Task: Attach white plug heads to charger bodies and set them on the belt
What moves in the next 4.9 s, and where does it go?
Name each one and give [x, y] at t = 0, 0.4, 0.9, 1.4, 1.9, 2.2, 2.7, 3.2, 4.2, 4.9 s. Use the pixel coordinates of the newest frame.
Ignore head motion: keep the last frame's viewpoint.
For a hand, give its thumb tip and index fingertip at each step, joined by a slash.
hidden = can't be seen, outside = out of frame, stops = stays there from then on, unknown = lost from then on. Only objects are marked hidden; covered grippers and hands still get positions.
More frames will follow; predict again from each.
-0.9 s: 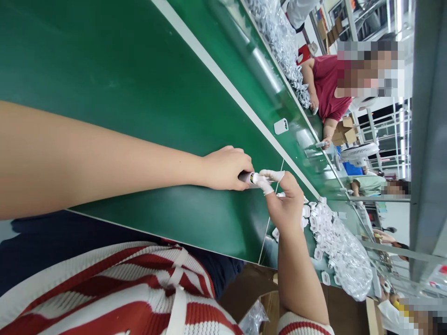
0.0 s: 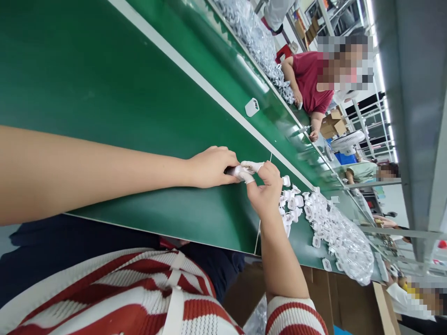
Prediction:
white charger body: [231, 171] [230, 169] [231, 166] [124, 56] [116, 54] stops
white two-pin plug head: [240, 171] [239, 170] [241, 166] [118, 32] stops
white charger body: [252, 108] [252, 108] [252, 108] [252, 108] [252, 108] [256, 140] [261, 180] [250, 179] [227, 174] [234, 173]
white two-pin plug head: hidden hidden hidden [266, 185] [267, 182] [275, 180] [275, 178] [260, 176] [234, 173] [241, 170]
left hand: [242, 180]/[230, 178] [241, 179]/[228, 176] [243, 177]/[242, 167] [149, 68]/[124, 39] [232, 99]/[217, 65] [236, 80]/[231, 64] [252, 181]/[252, 166] [238, 187]/[233, 179] [235, 184]/[231, 182] [238, 182]/[242, 172]
right hand: [246, 170]/[242, 168] [245, 169]/[238, 165] [255, 173]/[276, 153] [263, 185]/[257, 178] [264, 175]/[258, 178] [269, 171]/[266, 170] [270, 174]/[266, 168] [254, 177]/[256, 169] [242, 176]/[239, 172] [240, 175]/[255, 153]

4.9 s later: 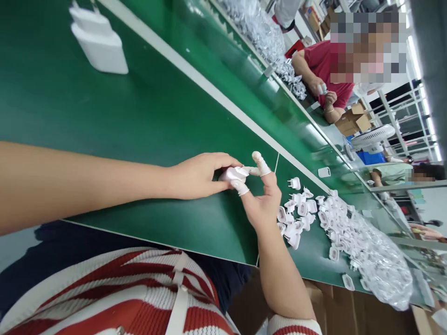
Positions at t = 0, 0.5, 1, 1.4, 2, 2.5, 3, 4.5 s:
white charger body: [105, 54] [105, 54] [105, 54] [212, 142] [240, 183] [230, 182] [227, 182] [220, 71]
white two-pin plug head: [91, 20] [91, 20] [91, 20] [219, 130] [254, 177] [235, 179] [230, 179] [225, 62]
white charger body: [227, 177] [235, 87] [231, 72] stops
white two-pin plug head: [236, 173] [238, 78] [234, 58] stops
left hand: [236, 186]/[242, 175] [240, 93]/[238, 78] [178, 91]/outside [219, 148]/[211, 133] [240, 190]/[241, 181] [239, 190]/[237, 184] [238, 188]/[236, 184] [236, 83]/[221, 66]
right hand: [238, 179]/[254, 155] [237, 180]/[236, 167] [232, 186]/[229, 170] [240, 180]/[251, 156] [254, 175]/[257, 169] [242, 178]/[243, 170] [244, 178]/[246, 170] [286, 190]/[288, 179]

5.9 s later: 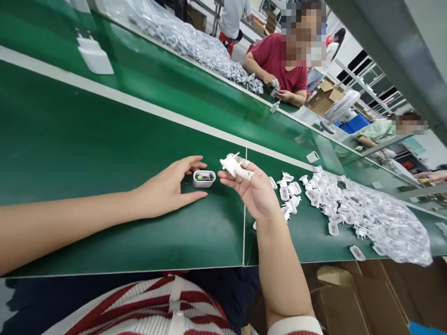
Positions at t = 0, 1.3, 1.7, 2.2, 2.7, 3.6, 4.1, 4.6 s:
white charger body: [203, 179] [168, 173] [168, 175] [167, 178] [174, 92] [179, 90] stops
white two-pin plug head: [230, 165] [175, 169] [174, 171] [160, 174] [170, 78] [174, 77] stops
white charger body: [312, 157] [312, 157] [312, 157] [312, 157] [312, 157] [312, 157] [258, 139] [211, 186]
white two-pin plug head: hidden hidden hidden hidden hidden [227, 190] [247, 164] [228, 171]
left hand: [208, 189]/[206, 162] [203, 181]/[204, 182] [204, 182]/[202, 182] [206, 182]/[212, 166] [183, 102]/[177, 90] [264, 148]/[257, 126] [246, 140]/[245, 136] [213, 192]/[213, 173]
right hand: [234, 168]/[230, 159] [208, 174]/[202, 165] [210, 174]/[204, 167] [207, 176]/[215, 151] [262, 203]/[252, 191] [236, 194]/[225, 183] [252, 162]/[248, 158] [226, 175]/[233, 163]

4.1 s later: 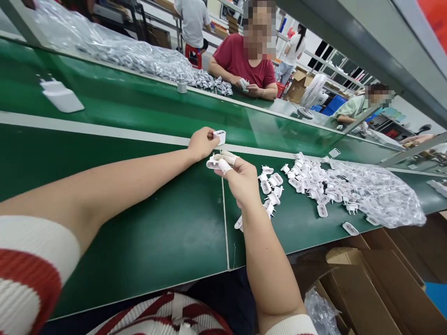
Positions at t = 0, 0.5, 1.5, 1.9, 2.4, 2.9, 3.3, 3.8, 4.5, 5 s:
white charger body: [219, 137] [150, 195] [143, 194] [143, 195] [143, 195] [147, 194] [147, 195] [139, 196] [138, 198] [52, 195]
white two-pin plug head: [214, 164] [165, 175] [163, 187] [164, 189] [162, 189] [168, 188] [168, 190] [158, 190] [157, 191] hidden
left hand: [217, 141]/[216, 137] [183, 201]/[184, 181] [180, 198]/[184, 194] [181, 198]/[184, 194] [181, 197]/[182, 195] [182, 198]/[180, 197] [182, 198]/[181, 195] [183, 196]/[185, 193] [183, 196]/[183, 191] [189, 195]/[194, 175]
right hand: [218, 161]/[213, 158] [184, 180]/[193, 166] [170, 186]/[177, 180] [176, 189]/[175, 181] [176, 189]/[177, 181] [181, 187]/[180, 180] [177, 188]/[175, 184] [178, 187]/[179, 183] [179, 185]/[181, 181] [187, 183]/[187, 164]

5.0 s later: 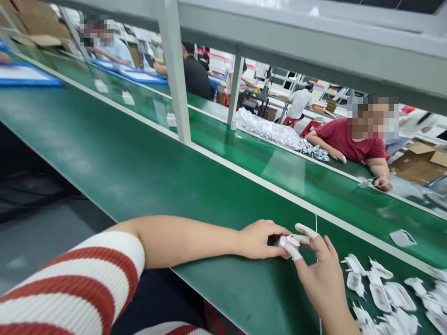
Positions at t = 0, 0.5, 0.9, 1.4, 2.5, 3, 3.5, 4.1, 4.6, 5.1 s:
white charger body: [281, 244] [268, 174] [250, 159] [214, 144] stops
white two-pin plug head: [288, 242] [273, 170] [254, 154] [218, 138] [218, 138] [218, 138] [218, 138] [218, 138] [218, 138] hidden
white charger body: [403, 238] [403, 238] [403, 238] [403, 238] [403, 238] [403, 238] [403, 238] [403, 238] [320, 191] [332, 243]
left hand: [290, 258]/[296, 239] [270, 174]/[267, 169] [254, 160]/[248, 155] [263, 187]/[255, 167] unknown
right hand: [293, 246]/[297, 228] [292, 244]/[306, 223] [287, 249]/[291, 231] [292, 245]/[300, 226] outside/[393, 324] [345, 272]/[339, 251] [322, 245]/[320, 240] [318, 245]/[314, 247] [325, 248]/[319, 236] [327, 240]/[326, 233]

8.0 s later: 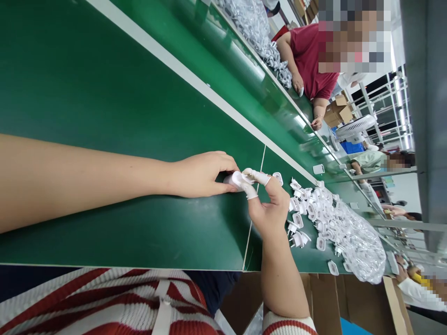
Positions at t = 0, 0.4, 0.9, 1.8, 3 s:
white charger body: [230, 181] [231, 181] [230, 179] [230, 180] [222, 82]
white two-pin plug head: [238, 178] [240, 178] [238, 178] [238, 178] [229, 75]
white two-pin plug head: [277, 178] [277, 178] [277, 178] hidden [263, 178]
left hand: [240, 189]/[236, 184] [240, 188]/[237, 183] [239, 189]/[236, 184] [238, 188]/[234, 184] [227, 89]/[223, 75]
right hand: [247, 182]/[246, 172] [250, 182]/[248, 172] [248, 183]/[246, 174] [241, 179]/[242, 172] [267, 185]/[264, 170]

